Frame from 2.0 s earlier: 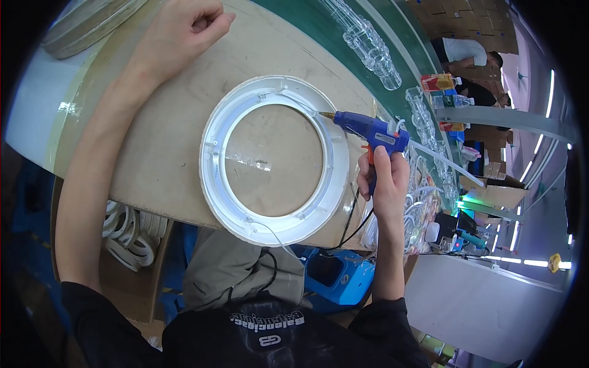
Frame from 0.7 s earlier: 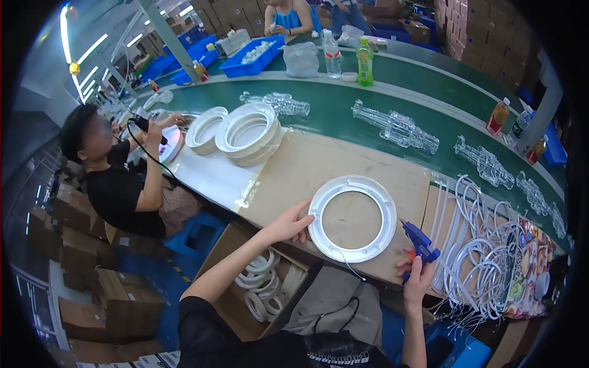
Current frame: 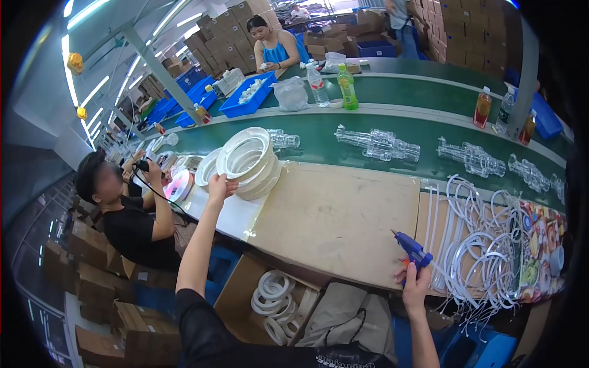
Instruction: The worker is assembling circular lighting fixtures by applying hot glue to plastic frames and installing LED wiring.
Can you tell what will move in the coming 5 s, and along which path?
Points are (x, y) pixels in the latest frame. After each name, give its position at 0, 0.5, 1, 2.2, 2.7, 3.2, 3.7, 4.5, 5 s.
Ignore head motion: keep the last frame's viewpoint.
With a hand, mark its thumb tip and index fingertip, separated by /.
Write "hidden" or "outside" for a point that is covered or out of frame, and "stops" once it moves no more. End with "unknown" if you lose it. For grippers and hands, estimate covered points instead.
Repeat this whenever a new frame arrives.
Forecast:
blue hot glue gun: (413, 249) (414, 250) (419, 248) (390, 232) (392, 227) stops
stack of white ring frames: hidden hidden hidden hidden (312, 313) (288, 308) (256, 305) (302, 202) (306, 189)
white plastic ring frame: hidden hidden hidden hidden hidden hidden (235, 286) (298, 195) (304, 183)
left hand: (224, 173)/(228, 174) (225, 176)/(227, 180) (222, 201)/(227, 202) (313, 312)/(317, 317) (314, 298)/(322, 308) (291, 314)/(296, 312) (209, 327)/(243, 316) (313, 232)/(316, 217) (308, 223)/(305, 211)
right hand: (411, 264)/(407, 257) (412, 264)/(407, 259) (419, 263)/(414, 257) (400, 243)/(399, 248) (400, 236)/(400, 243) (394, 240)/(388, 240) (392, 237)/(379, 237) (397, 239)/(383, 235) (395, 237)/(385, 234)

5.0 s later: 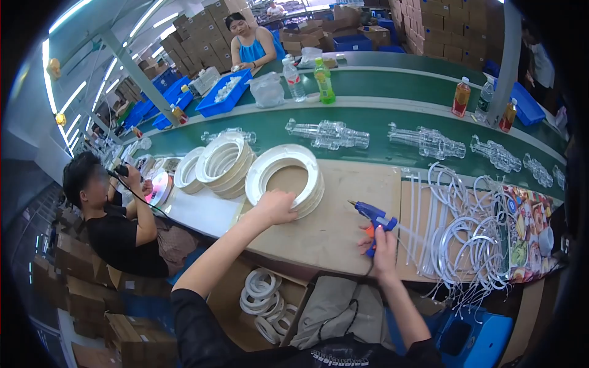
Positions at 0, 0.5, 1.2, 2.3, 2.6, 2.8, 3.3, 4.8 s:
blue hot glue gun: (374, 216) (408, 176) (404, 186) stops
white plastic ring frame: (283, 178) (279, 178) (353, 248) (345, 265) (354, 264) (357, 268) (359, 284) (348, 231)
left hand: (289, 217)/(286, 206) (293, 216)/(297, 205) (296, 263)/(305, 260) (282, 267)/(287, 267) (322, 311)/(328, 304) (330, 315)/(337, 309) (321, 254)/(325, 236) outside
right hand: (379, 226)/(369, 223) (413, 174)/(406, 179) (435, 230)/(415, 216) (419, 268)/(385, 259) (391, 279)/(379, 261) (394, 276)/(380, 259) (410, 255)/(378, 258) (368, 269)/(373, 252)

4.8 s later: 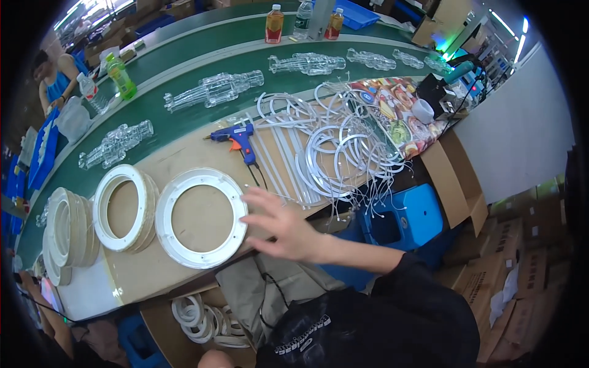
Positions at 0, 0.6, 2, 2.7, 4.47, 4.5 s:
white LED strip with wire leads: hidden hidden (357, 69) (399, 40) (173, 250) (173, 254)
right hand: (253, 241)/(245, 221) (334, 95)/(331, 88) (381, 47)/(370, 43) (429, 26)/(419, 18) (248, 201)/(219, 179) (243, 208)/(215, 185)

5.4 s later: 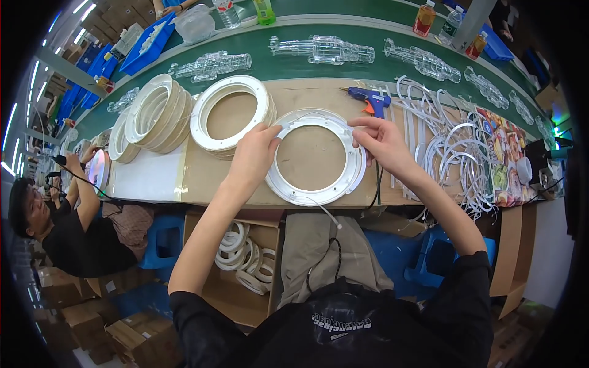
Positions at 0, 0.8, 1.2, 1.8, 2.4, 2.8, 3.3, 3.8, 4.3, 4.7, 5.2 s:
left hand: (278, 141)/(280, 130) (271, 151)/(276, 134) (268, 150)/(271, 135) (269, 152)/(272, 134) (283, 176)/(281, 146) (283, 186)/(281, 174) (278, 187)/(273, 175) (276, 187)/(281, 158) (281, 186)/(293, 136) (281, 187)/(295, 138) (280, 187)/(293, 141)
right hand: (356, 134)/(348, 125) (349, 138)/(340, 131) (348, 138)/(338, 131) (348, 138)/(338, 132) (351, 135)/(343, 128) (351, 138)/(343, 132) (350, 138)/(343, 133) (351, 139)/(342, 134) (350, 138)/(343, 132) (350, 137)/(345, 129) (350, 145)/(347, 137)

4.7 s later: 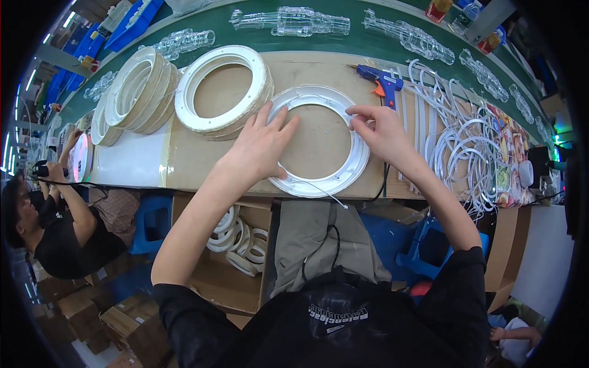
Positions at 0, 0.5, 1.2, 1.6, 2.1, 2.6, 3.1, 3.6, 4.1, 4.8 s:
blue hot glue gun: (382, 79) (382, 79) (382, 79) (382, 79) (382, 79) (378, 78) (413, 67) (344, 109) (327, 104) (325, 102)
left hand: (277, 172)/(295, 118) (276, 172)/(292, 122) (278, 172)/(294, 121) (277, 172)/(292, 125) (278, 169)/(285, 127) (262, 157)/(255, 138) (263, 159)/(256, 139) stops
right hand: (356, 121)/(351, 111) (356, 129)/(353, 119) (352, 144)/(353, 132) (350, 146)/(355, 134) (380, 115)/(386, 109) (386, 101)/(398, 106) (418, 99)/(411, 94) (352, 130)/(342, 118) (339, 119)/(334, 113) (333, 114)/(333, 114)

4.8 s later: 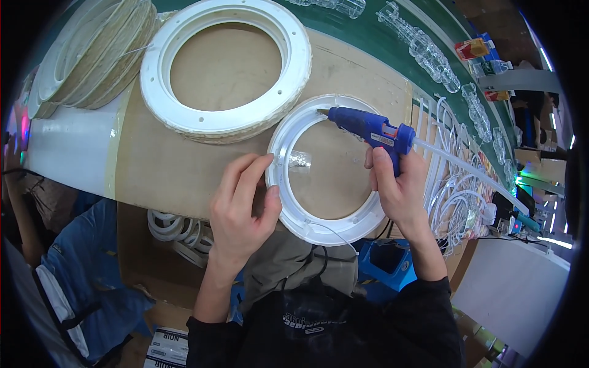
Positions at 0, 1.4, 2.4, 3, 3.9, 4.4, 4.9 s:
blue hot glue gun: (375, 131) (375, 155) (345, 172) (350, 171) (375, 209) stops
left hand: (270, 187)/(268, 158) (267, 184)/(266, 156) (261, 181)/(266, 154) (260, 181)/(266, 154) (283, 196)/(279, 153) unknown
right hand: (377, 148)/(371, 144) (384, 171)/(371, 161) (357, 189)/(348, 185) (361, 187)/(350, 180) (392, 221)/(375, 215) (386, 221)/(371, 216) (387, 220)/(374, 215)

